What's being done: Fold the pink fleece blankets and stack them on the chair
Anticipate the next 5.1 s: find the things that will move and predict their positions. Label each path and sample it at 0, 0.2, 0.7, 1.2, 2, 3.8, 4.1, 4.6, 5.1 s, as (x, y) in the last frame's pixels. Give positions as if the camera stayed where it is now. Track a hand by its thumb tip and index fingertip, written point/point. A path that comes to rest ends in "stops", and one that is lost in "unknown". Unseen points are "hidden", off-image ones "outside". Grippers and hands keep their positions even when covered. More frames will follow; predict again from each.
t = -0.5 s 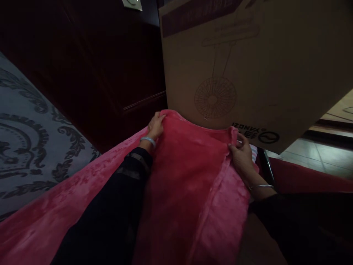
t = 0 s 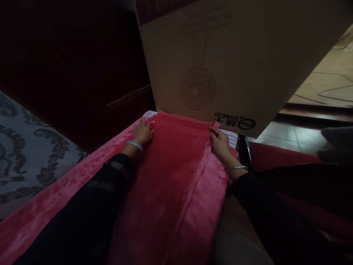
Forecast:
pink fleece blanket: (146, 213) (132, 225) (90, 222) (80, 232) (73, 243) outside outside outside outside
left hand: (155, 131)/(156, 125) (177, 158)/(178, 153) (188, 175)/(191, 177) (188, 178)/(193, 177) (197, 187)/(201, 169) unknown
right hand: (210, 135)/(207, 127) (210, 134)/(207, 125) (208, 135)/(207, 124) (214, 132)/(210, 129) (209, 133)/(213, 129) (157, 244)/(159, 211) (159, 239)/(160, 211) unknown

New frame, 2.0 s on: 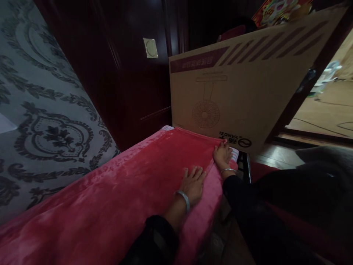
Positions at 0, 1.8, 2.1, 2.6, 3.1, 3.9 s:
pink fleece blanket: (105, 213) outside outside outside (112, 264) outside
right hand: (216, 147)/(219, 144) (171, 215)/(171, 198) (172, 214)/(172, 200) unknown

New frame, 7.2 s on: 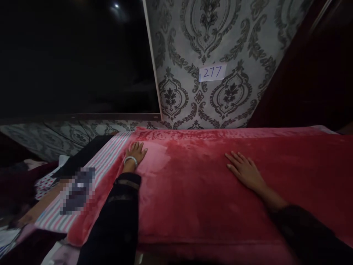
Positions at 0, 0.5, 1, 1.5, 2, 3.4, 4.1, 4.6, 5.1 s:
left hand: (145, 149)/(143, 144) (145, 150)/(142, 144) (206, 158)/(203, 147) (144, 144)/(141, 140) (222, 150)/(215, 141) (199, 190)/(192, 171) (180, 198)/(176, 178) (210, 205)/(205, 185) (203, 201)/(202, 182)
right hand: (228, 164)/(225, 155) (215, 149)/(215, 142) (215, 149)/(215, 142) (214, 149)/(215, 142) (243, 139)/(241, 132) (230, 190)/(223, 175) (221, 191)/(214, 174) (218, 211)/(212, 190) (269, 198)/(262, 180)

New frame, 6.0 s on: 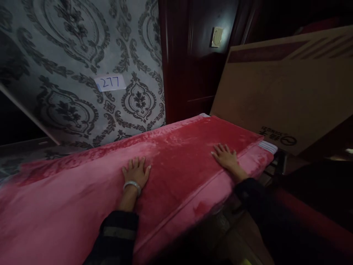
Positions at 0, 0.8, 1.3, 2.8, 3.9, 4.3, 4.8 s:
left hand: (148, 166)/(143, 158) (146, 165)/(142, 158) (174, 163)/(175, 153) (201, 175)/(201, 159) (203, 168)/(198, 155) (200, 166)/(197, 156) (175, 143)/(171, 134)
right hand: (212, 152)/(212, 147) (223, 142)/(224, 138) (192, 141)/(191, 133) unknown

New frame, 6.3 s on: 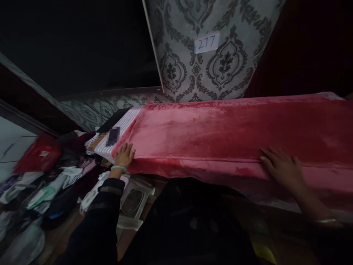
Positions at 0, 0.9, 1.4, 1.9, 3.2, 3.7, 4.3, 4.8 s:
pink fleece blanket: (226, 132) (218, 132) (217, 132) (218, 133) (217, 132) (240, 130) (238, 129) (241, 132)
left hand: (132, 150)/(131, 144) (129, 148)/(128, 144) (128, 146)/(126, 146) (128, 146)/(123, 149) (132, 125)/(133, 127) (206, 143)/(207, 143) (199, 151)/(203, 148) (218, 156)/(221, 153)
right hand: (259, 156)/(255, 149) (210, 159)/(208, 151) (211, 156)/(206, 151) (207, 157)/(207, 150) (209, 146)/(206, 146) (222, 138)/(221, 137) (199, 122)/(197, 115) (215, 125)/(212, 118)

